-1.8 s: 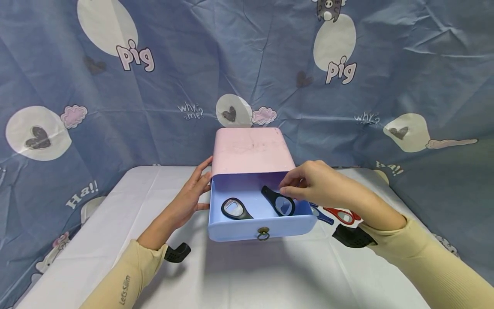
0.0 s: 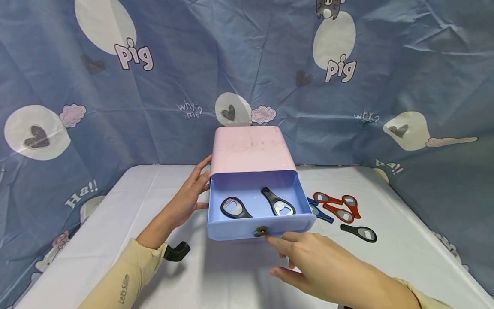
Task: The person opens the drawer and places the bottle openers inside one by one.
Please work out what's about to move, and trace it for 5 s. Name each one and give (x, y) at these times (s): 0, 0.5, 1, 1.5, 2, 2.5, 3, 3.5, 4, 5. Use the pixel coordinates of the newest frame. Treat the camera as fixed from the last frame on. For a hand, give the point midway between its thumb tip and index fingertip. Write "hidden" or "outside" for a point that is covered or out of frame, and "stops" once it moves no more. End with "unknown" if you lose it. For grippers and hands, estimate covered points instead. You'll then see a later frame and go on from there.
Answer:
light blue drawer: (259, 207) (259, 207) (258, 207) (257, 202) (256, 192) (255, 185) (253, 181) stops
right hand: (261, 258) (257, 257) (260, 252) (257, 235) (255, 216) (251, 205) (249, 199) (248, 199) (251, 200) (250, 218)

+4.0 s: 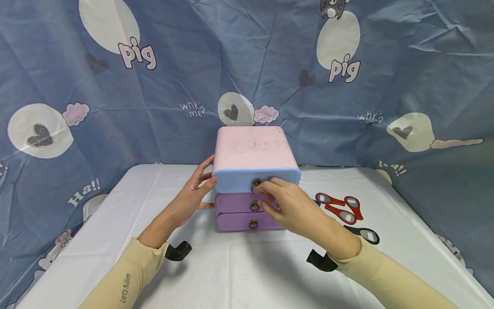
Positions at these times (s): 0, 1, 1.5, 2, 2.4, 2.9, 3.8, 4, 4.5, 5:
purple drawer: (253, 203) (253, 203) (253, 203) (252, 203) (253, 201) (253, 206) (255, 217) (256, 220) (256, 224) (256, 226)
right hand: (253, 200) (252, 218) (251, 222) (251, 216) (252, 216) (252, 219) (251, 245) (252, 253) (252, 264) (252, 269)

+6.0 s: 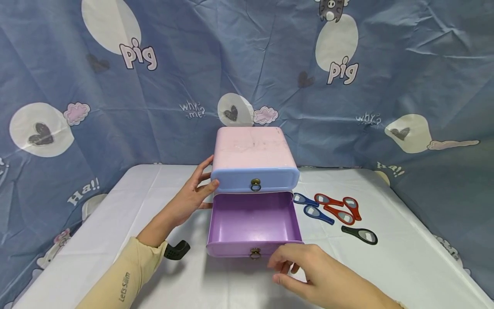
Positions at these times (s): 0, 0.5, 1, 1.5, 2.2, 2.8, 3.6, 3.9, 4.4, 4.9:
right hand: (266, 276) (316, 238) (345, 212) (360, 214) (357, 226) (357, 234) (358, 235) (360, 234) (364, 235) (363, 230)

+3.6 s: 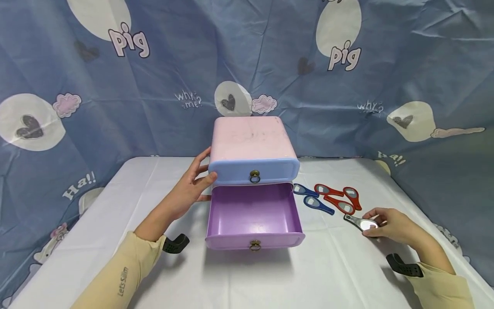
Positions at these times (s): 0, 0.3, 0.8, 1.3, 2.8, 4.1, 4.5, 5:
black bottle opener: (362, 224) (364, 227) (365, 230) (361, 221) (319, 192) (264, 200) (251, 205) (242, 210)
right hand: (358, 227) (360, 225) (364, 226) (364, 222) (318, 193) (263, 198) (250, 202) (240, 208)

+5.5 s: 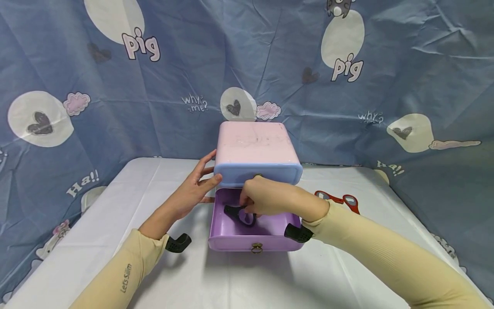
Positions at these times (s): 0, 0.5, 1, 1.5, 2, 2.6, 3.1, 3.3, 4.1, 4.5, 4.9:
black bottle opener: (241, 215) (242, 217) (241, 225) stops
right hand: (240, 213) (243, 213) (243, 215) (248, 207) (263, 199) (296, 182) (320, 175) (330, 176) (352, 194) (350, 199) (347, 200)

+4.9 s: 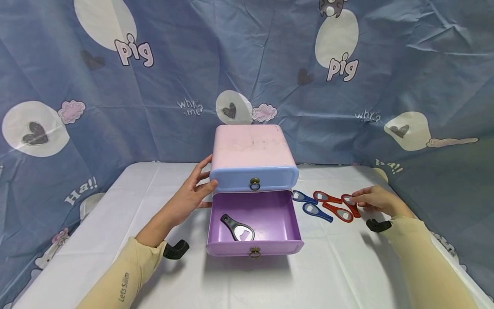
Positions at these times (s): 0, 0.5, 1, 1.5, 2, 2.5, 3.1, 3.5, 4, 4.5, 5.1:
red bottle opener: (350, 204) (351, 204) (351, 204) (351, 203) (354, 201) (354, 194) (345, 184) (337, 181) (328, 183) (318, 187) (312, 197)
right hand: (345, 199) (346, 202) (346, 201) (347, 200) (350, 196) (349, 188) (339, 178) (330, 174) (319, 175) (310, 179) (302, 188)

